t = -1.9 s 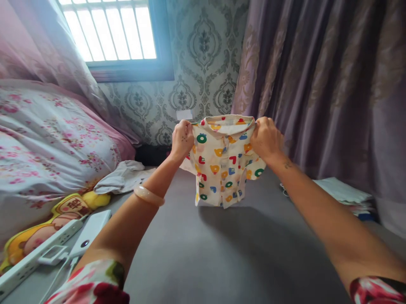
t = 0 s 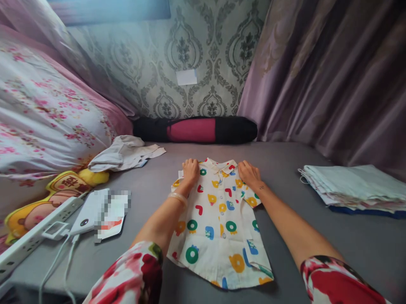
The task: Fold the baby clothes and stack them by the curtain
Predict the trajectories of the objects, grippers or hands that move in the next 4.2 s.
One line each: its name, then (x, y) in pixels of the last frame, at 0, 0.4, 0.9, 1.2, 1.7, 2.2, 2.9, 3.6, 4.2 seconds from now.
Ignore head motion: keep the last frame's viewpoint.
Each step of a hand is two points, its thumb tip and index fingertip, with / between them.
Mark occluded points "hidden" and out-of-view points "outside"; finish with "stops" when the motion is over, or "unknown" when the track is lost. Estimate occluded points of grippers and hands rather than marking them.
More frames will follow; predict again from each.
white baby shirt with colorful letter print: (221, 218) (218, 206) (219, 201) (219, 202) (218, 201) (214, 197) (214, 198) (220, 196) (222, 197)
left hand: (196, 165)/(198, 165) (197, 159)/(198, 159) (197, 157)/(198, 157) (205, 156)/(202, 160) (204, 157)/(200, 161) (190, 157)/(186, 164) (174, 161)/(176, 160) (178, 194)/(175, 199) (178, 201)/(175, 203)
right hand: (240, 167)/(239, 169) (238, 161)/(236, 163) (236, 158)/(235, 160) (231, 157)/(232, 160) (234, 158)/(236, 162) (251, 169)/(250, 173) (250, 177)/(252, 177) (264, 166)/(264, 166) (266, 182)/(268, 190)

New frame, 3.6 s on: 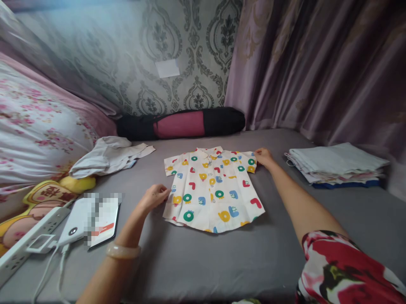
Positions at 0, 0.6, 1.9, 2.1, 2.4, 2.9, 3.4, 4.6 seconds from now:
left hand: (171, 190)/(168, 195) (172, 197)/(169, 200) (159, 211)/(161, 210) (135, 221)/(138, 221) (99, 237)/(102, 227) (100, 234)/(107, 223) (195, 203)/(196, 192) (196, 161)/(194, 156)
right hand: (254, 154)/(254, 154) (256, 169)/(258, 176) (242, 191)/(244, 193) (239, 194)/(240, 192) (239, 195)/(239, 192) (239, 195)/(239, 191) (220, 201)/(218, 188) (219, 160)/(221, 156)

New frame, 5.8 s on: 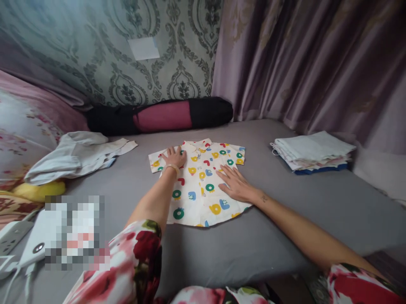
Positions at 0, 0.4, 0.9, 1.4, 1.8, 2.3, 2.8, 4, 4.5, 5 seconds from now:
left hand: (184, 152)/(180, 148) (186, 153)/(180, 149) (187, 150)/(184, 145) (229, 155)/(231, 155) (245, 159)/(239, 156) (243, 160)/(242, 157) unknown
right hand: (220, 185)/(216, 172) (233, 181)/(229, 171) (242, 176)/(240, 176) (241, 178)/(244, 182) (241, 180)/(244, 183) (242, 179)/(243, 180) (248, 178)/(241, 178) (234, 184)/(226, 174) (229, 196)/(221, 183) (225, 190)/(219, 179)

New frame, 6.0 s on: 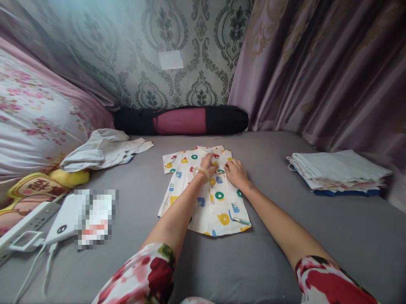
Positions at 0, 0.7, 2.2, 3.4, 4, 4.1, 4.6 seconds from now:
left hand: (216, 167)/(215, 154) (216, 167)/(218, 155) (211, 162)/(209, 149) (176, 193)/(172, 186) (171, 192)/(169, 191) stops
right hand: (225, 167)/(225, 166) (227, 160)/(224, 155) (220, 153)/(220, 150) (221, 151)/(219, 150) (224, 152)/(223, 153) (227, 155)/(225, 156) (224, 162)/(228, 162)

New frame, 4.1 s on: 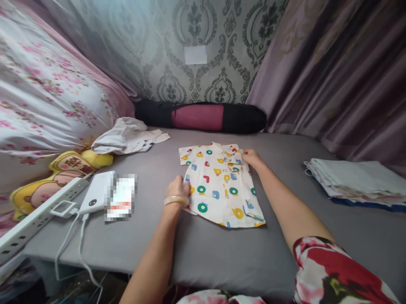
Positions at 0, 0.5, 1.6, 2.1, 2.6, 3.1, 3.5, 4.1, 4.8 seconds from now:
left hand: (187, 183)/(184, 181) (187, 182)/(184, 180) (186, 182)/(184, 181) (186, 183)/(184, 186) (184, 181)/(183, 184) (188, 181)/(187, 184) (195, 180)/(191, 183) (198, 176)/(199, 180) (207, 189)/(209, 181)
right hand: (242, 154)/(240, 155) (238, 161)/(242, 162) (229, 157)/(236, 153) (193, 154)/(192, 158) (178, 159)/(183, 156) (191, 152)/(188, 150) (206, 149)/(205, 142) (215, 151)/(216, 142) (224, 163)/(224, 159)

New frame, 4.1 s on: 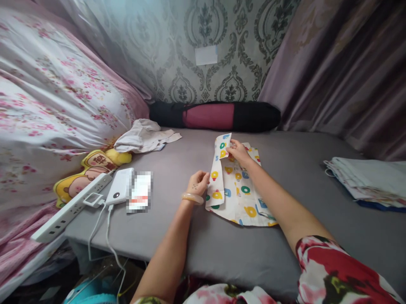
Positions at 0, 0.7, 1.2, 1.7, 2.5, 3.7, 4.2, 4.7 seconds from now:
left hand: (210, 174)/(210, 178) (219, 187)/(220, 179) (227, 189)/(223, 176) (228, 190)/(224, 177) (228, 191)/(224, 178) (221, 184)/(222, 179) (222, 184)/(222, 179) (224, 188)/(224, 179)
right hand: (227, 150)/(227, 141) (235, 162)/(235, 158) (215, 156)/(215, 151) (215, 154)/(216, 148) (228, 151)/(226, 146) (227, 151)/(226, 151) (220, 153)/(219, 150) unknown

